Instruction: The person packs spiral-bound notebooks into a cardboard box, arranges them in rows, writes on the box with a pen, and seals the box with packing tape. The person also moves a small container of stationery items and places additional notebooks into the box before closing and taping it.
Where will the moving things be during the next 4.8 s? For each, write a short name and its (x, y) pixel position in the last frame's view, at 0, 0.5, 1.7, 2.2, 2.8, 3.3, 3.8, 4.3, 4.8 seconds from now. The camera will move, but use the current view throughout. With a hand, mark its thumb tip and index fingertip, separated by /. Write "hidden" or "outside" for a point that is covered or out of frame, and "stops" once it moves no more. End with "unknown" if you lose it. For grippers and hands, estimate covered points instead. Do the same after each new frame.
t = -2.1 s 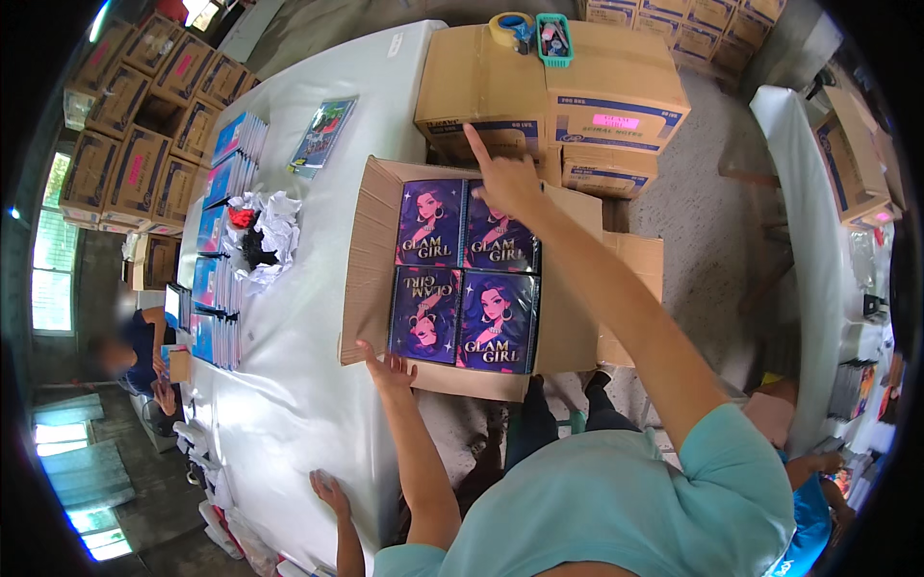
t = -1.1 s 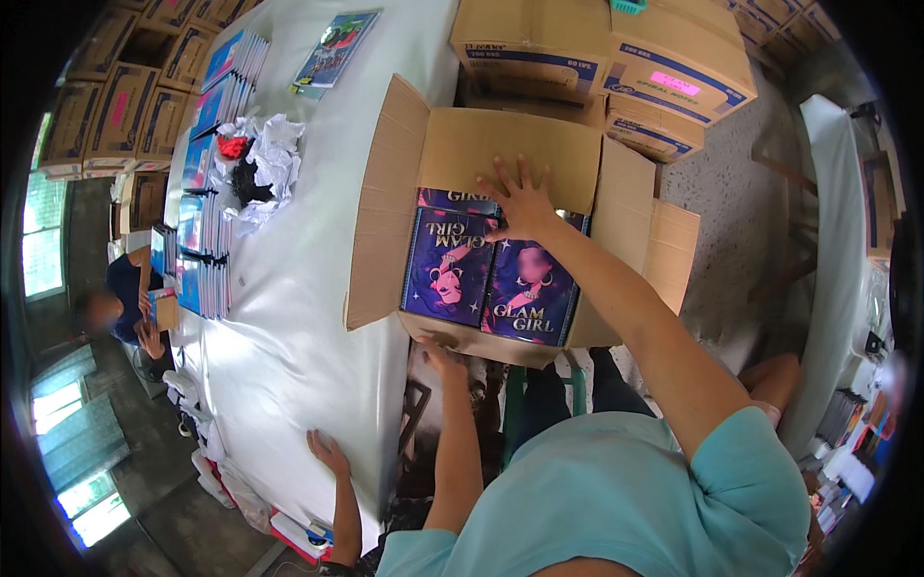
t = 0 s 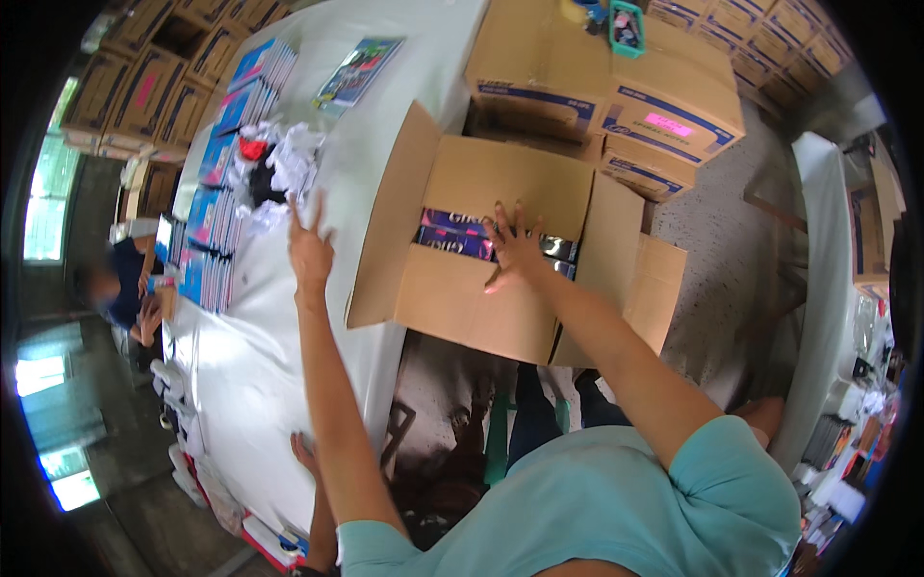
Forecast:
cardboard box of notebooks: (498, 245) (530, 254) (508, 246) (511, 250) (510, 249) (518, 246) (494, 250) (497, 241) (501, 242)
left hand: (339, 232)/(328, 201) (482, 258)/(468, 231) (483, 267)/(473, 245) (484, 258)/(469, 237) (519, 277)/(467, 249) (512, 255)/(466, 251) (507, 273)/(461, 258) (503, 268)/(461, 274) (498, 265)/(468, 270)
right hand: (492, 293)/(487, 221) (644, 276)/(630, 275) (560, 291)/(565, 275) (665, 413)/(672, 410) (663, 432)/(666, 428) (721, 376)/(723, 371) (755, 369)/(752, 372) (755, 270)/(753, 265) (593, 161)/(582, 159)

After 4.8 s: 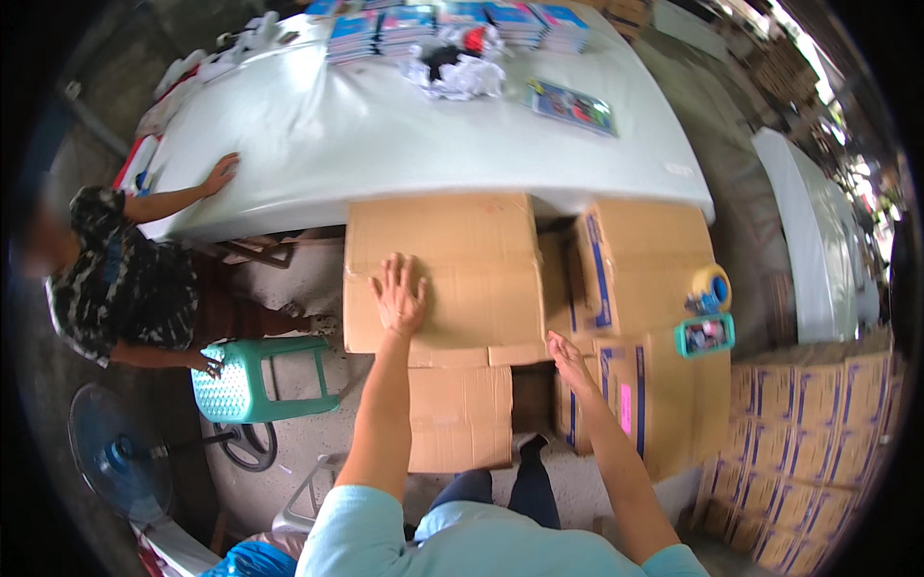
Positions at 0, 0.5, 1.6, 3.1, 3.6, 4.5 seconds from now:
blue tape dispenser with tape roll: (709, 291) (709, 291) (705, 291) (440, 261) (421, 251) (442, 265)
left hand: (423, 282)/(410, 257) (410, 290)/(405, 268) (416, 280)/(410, 259) (366, 260)/(336, 271) (365, 266)/(346, 273) (405, 212)/(405, 239)
right hand: (554, 342)/(554, 333) (525, 259)/(521, 263) (704, 319)/(710, 280) (459, 264)/(433, 227) (449, 259)/(415, 228) (450, 264)/(418, 237)

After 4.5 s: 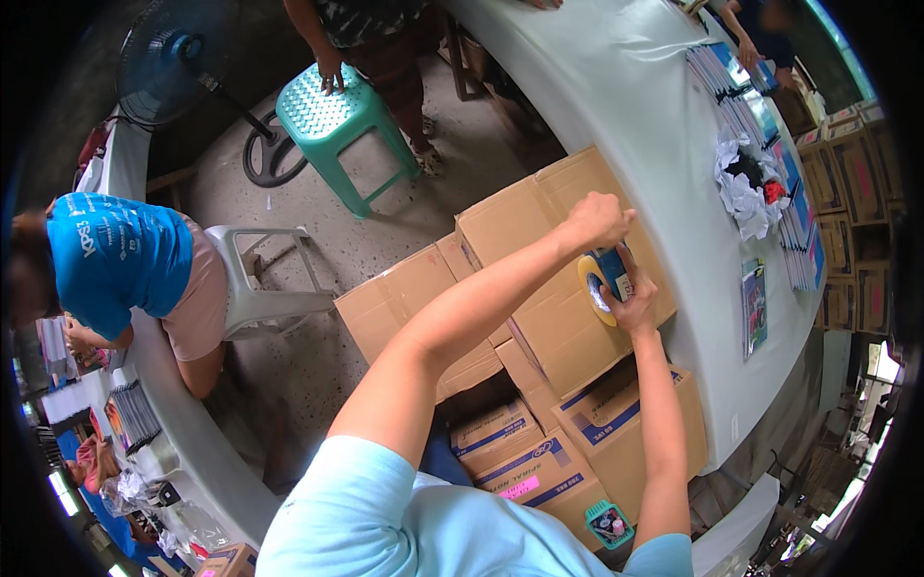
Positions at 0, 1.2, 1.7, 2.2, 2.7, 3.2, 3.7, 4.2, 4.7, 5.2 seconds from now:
blue tape dispenser with tape roll: (606, 280) (600, 271) (605, 273) (604, 274) (584, 241) (569, 224) stops
left hand: (635, 216)/(605, 226) (595, 221)/(587, 218) (597, 220)/(590, 219) (599, 222)/(591, 221) (526, 141)/(521, 141) (526, 152)/(504, 157) (539, 166)/(531, 192) (536, 184)/(529, 191) (388, 254)/(349, 215) (290, 301)/(293, 304)
right hand: (606, 285)/(622, 244) (604, 283)/(616, 241) (606, 284)/(620, 240) (607, 285)/(620, 242) (573, 243)/(580, 200) (556, 216)/(556, 186) stops

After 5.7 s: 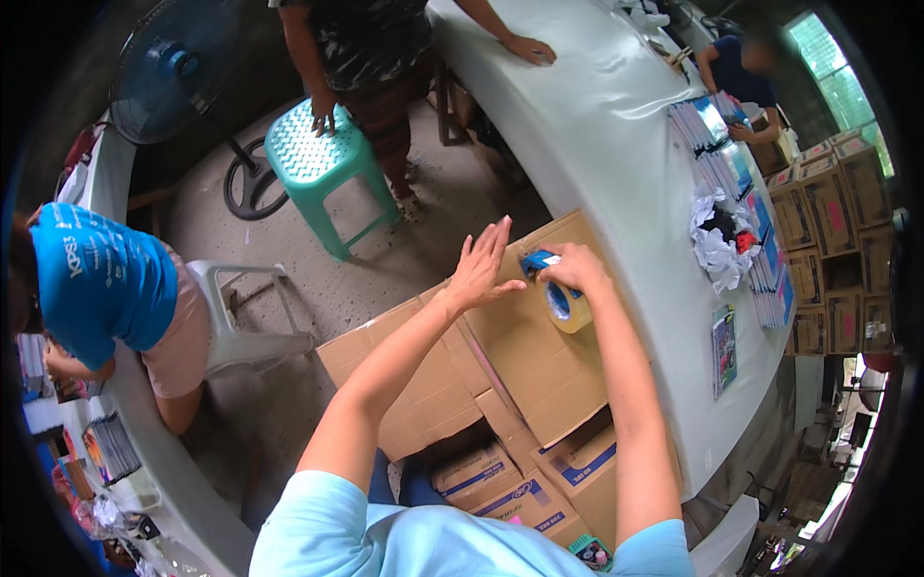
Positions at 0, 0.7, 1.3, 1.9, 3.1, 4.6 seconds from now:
blue tape dispenser with tape roll: (556, 288) (608, 391) (578, 458) (640, 480) outside outside
small teal stationery basket: (591, 552) (591, 552) (591, 552) (591, 552) (591, 552) (598, 530)
left hand: (524, 286)/(508, 221) (541, 309)/(554, 265) (577, 418)/(603, 401) (479, 485)/(490, 471) (325, 475)/(319, 458) (600, 528)/(584, 522)
right hand: (546, 279)/(547, 249) (592, 395)/(594, 357) (577, 453)/(585, 441) (614, 489)/(638, 468) outside outside

